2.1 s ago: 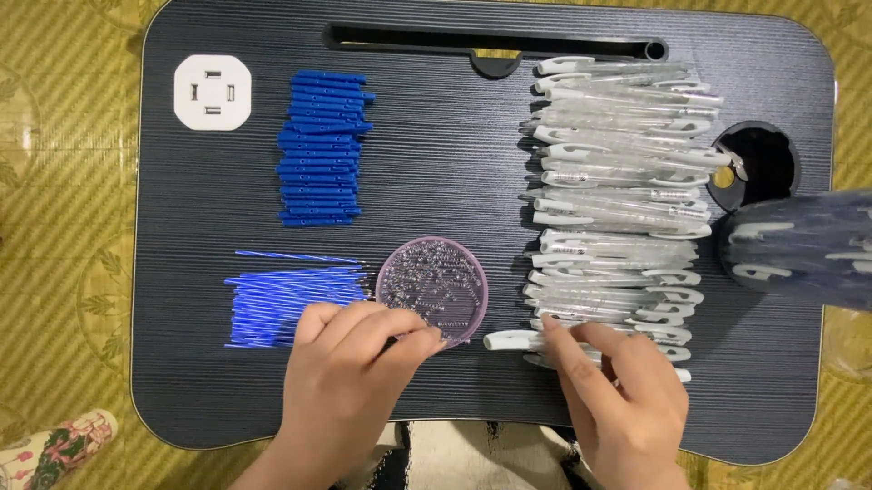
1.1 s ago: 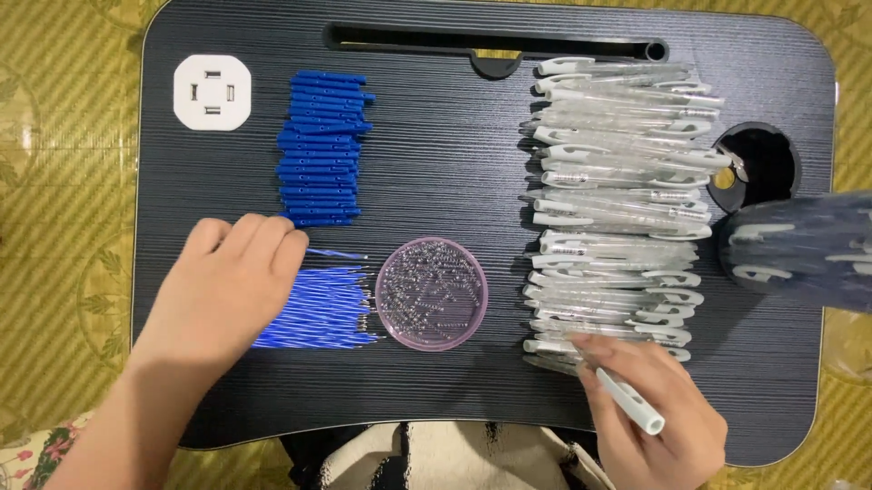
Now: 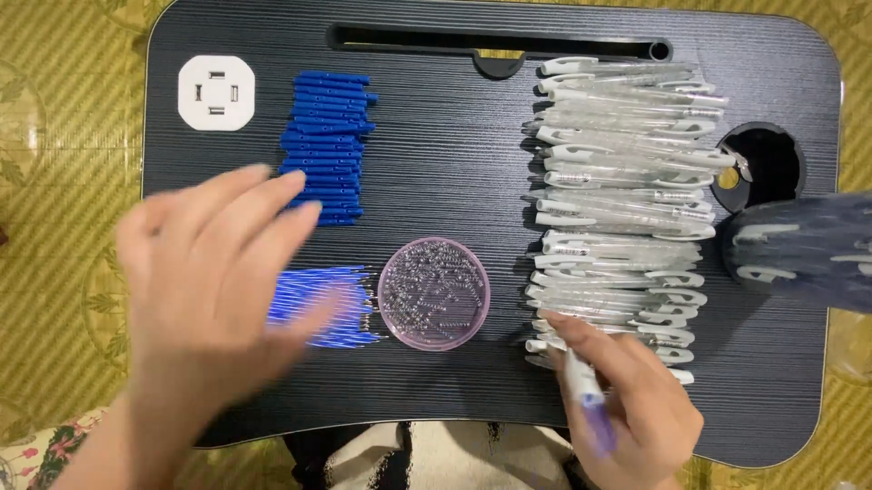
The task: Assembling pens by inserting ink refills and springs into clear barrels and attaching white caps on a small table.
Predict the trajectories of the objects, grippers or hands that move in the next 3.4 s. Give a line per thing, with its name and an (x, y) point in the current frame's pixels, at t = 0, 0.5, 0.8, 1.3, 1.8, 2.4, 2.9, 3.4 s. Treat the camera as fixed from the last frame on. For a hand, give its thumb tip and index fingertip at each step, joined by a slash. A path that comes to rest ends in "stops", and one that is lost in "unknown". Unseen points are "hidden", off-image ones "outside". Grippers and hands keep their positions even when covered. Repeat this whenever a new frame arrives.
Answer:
clear pen barrel with white clip: (578, 373) (577, 363) (561, 340) (557, 345) (518, 386) (504, 392) (505, 397) (495, 454)
blue plastic pen plunger: (327, 222) (328, 237) (375, 291) (447, 346) (417, 378) (418, 383) hidden hidden
left hand: (368, 308)/(311, 221) (320, 240)/(311, 224) (349, 306)/(357, 273) (395, 379)/(429, 324) (399, 399)/(392, 373) (431, 400)/(420, 384) (438, 380)/(419, 393) (440, 409)/(412, 428)
right hand: (556, 364)/(567, 326) (559, 355)/(574, 334) (542, 344)/(545, 321) (530, 342)/(532, 326) (491, 390)/(491, 358) (492, 399)/(485, 375) (487, 400)/(486, 385) (482, 450)/(472, 470)

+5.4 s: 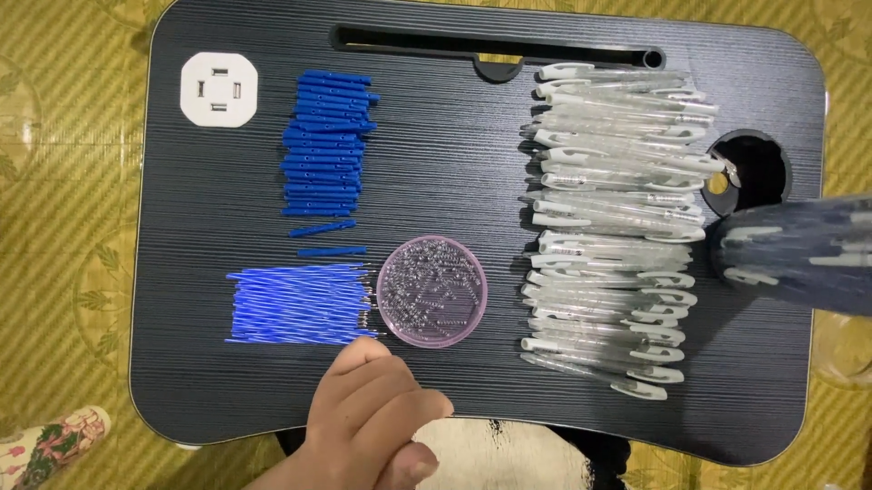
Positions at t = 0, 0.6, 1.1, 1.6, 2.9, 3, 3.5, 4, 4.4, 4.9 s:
clear pen barrel with white clip: (594, 374) (594, 374) (594, 374) (594, 374) (643, 359) (640, 359) (607, 353) (622, 342) (616, 336) (574, 335)
blue ink refill: hidden hidden hidden hidden hidden hidden (305, 264) (306, 266) (306, 268) (408, 336)
left hand: (438, 448)/(448, 414) (431, 461)/(445, 427) (426, 450)/(443, 418) (433, 428)/(443, 403) (468, 370)/(477, 358) (469, 374)/(478, 362) (469, 375)/(479, 365) (344, 287)/(343, 282) (316, 275)/(312, 268) (394, 354)/(400, 343)

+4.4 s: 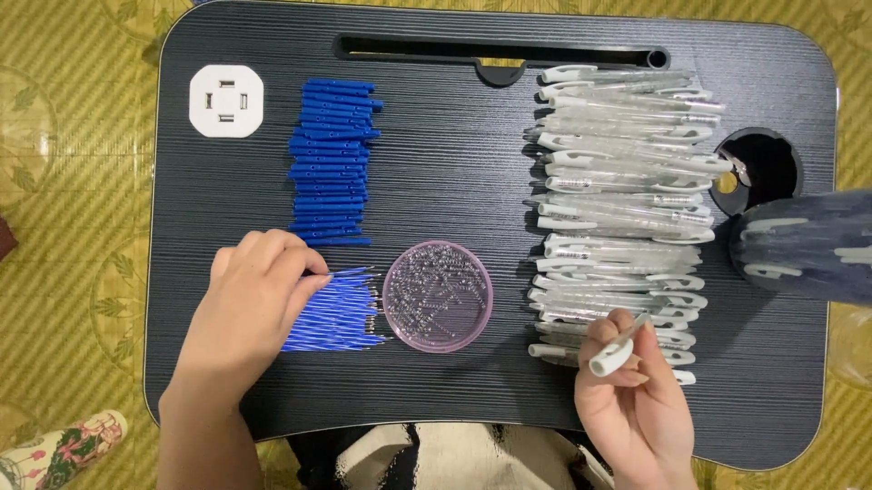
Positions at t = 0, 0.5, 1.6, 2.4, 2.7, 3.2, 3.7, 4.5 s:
clear pen barrel with white clip: (624, 342) (581, 340) (592, 356) (592, 347) (576, 352) (546, 390) (522, 419) (513, 445)
blue ink refill: (313, 275) (413, 342) (594, 353) (591, 347) (575, 352) (556, 392) (521, 419) (513, 445)
blue plastic pen plunger: (338, 242) (338, 242) (335, 243) (385, 310) (456, 363) (417, 376) (434, 397) hidden
left hand: (324, 281)/(320, 275) (400, 360)/(406, 349) (341, 260)/(339, 240) (376, 316)/(393, 302) (448, 395)/(442, 365) (425, 390)/(413, 368) (435, 404)/(438, 386) (436, 433)/(452, 410)
right hand: (646, 328)/(630, 320) (595, 338)/(585, 328) (617, 342)/(600, 333) (614, 343)/(598, 335) (602, 349)/(587, 341) (560, 404)/(562, 383) (527, 438)/(530, 407) (508, 465)/(503, 442)

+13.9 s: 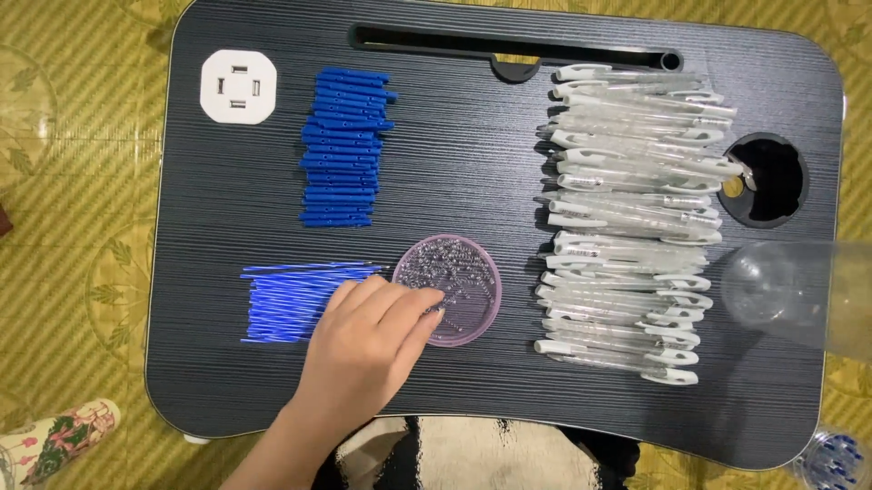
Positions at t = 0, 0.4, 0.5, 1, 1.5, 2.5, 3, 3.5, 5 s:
clear pen barrel with white clip: (613, 357) (613, 357) (613, 357) (632, 376) (615, 328) (582, 367) (645, 371) (564, 330) (560, 335)
small metal spring: hidden hidden hidden hidden hidden (458, 327) (454, 333) (476, 341) (479, 357)
left hand: (435, 317)/(437, 295) (426, 306)/(426, 284) (409, 303)/(410, 287) (445, 300)/(449, 291) (444, 303)/(445, 295) (440, 345)/(444, 325) (442, 342)/(434, 333) (464, 349)/(454, 338) (504, 389)/(477, 337)

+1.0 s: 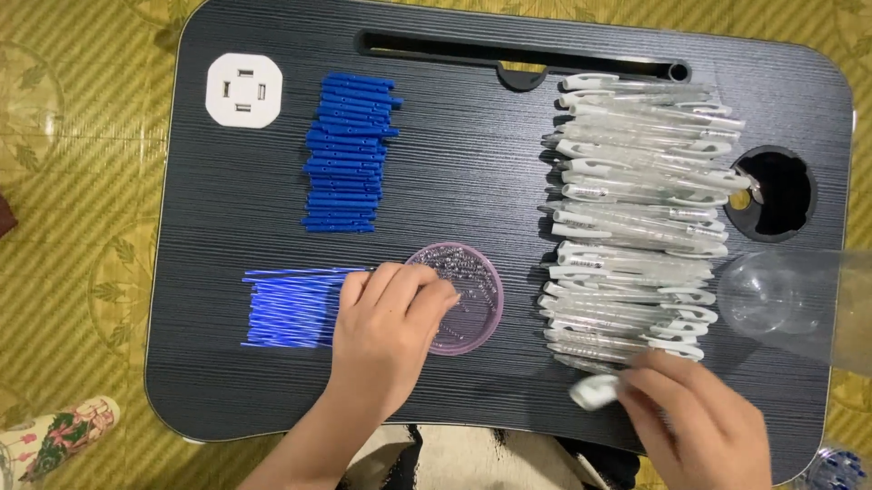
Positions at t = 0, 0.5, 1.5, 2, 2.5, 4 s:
clear pen barrel with white clip: (634, 381) (618, 332) (583, 370) (646, 375) (566, 333) (562, 338)
small metal spring: hidden hidden (460, 328) (456, 334) (478, 342) (481, 358)
left hand: (448, 300)/(452, 292) (447, 303)/(448, 295) (442, 345)/(447, 325) (444, 343)/(436, 334) (466, 350)/(456, 339) (505, 390)/(479, 338)
right hand: (626, 399)/(636, 381) (637, 326)/(635, 328) (575, 374)/(563, 352) (646, 377)/(608, 370) (585, 331)/(563, 324) (587, 336)/(558, 330)

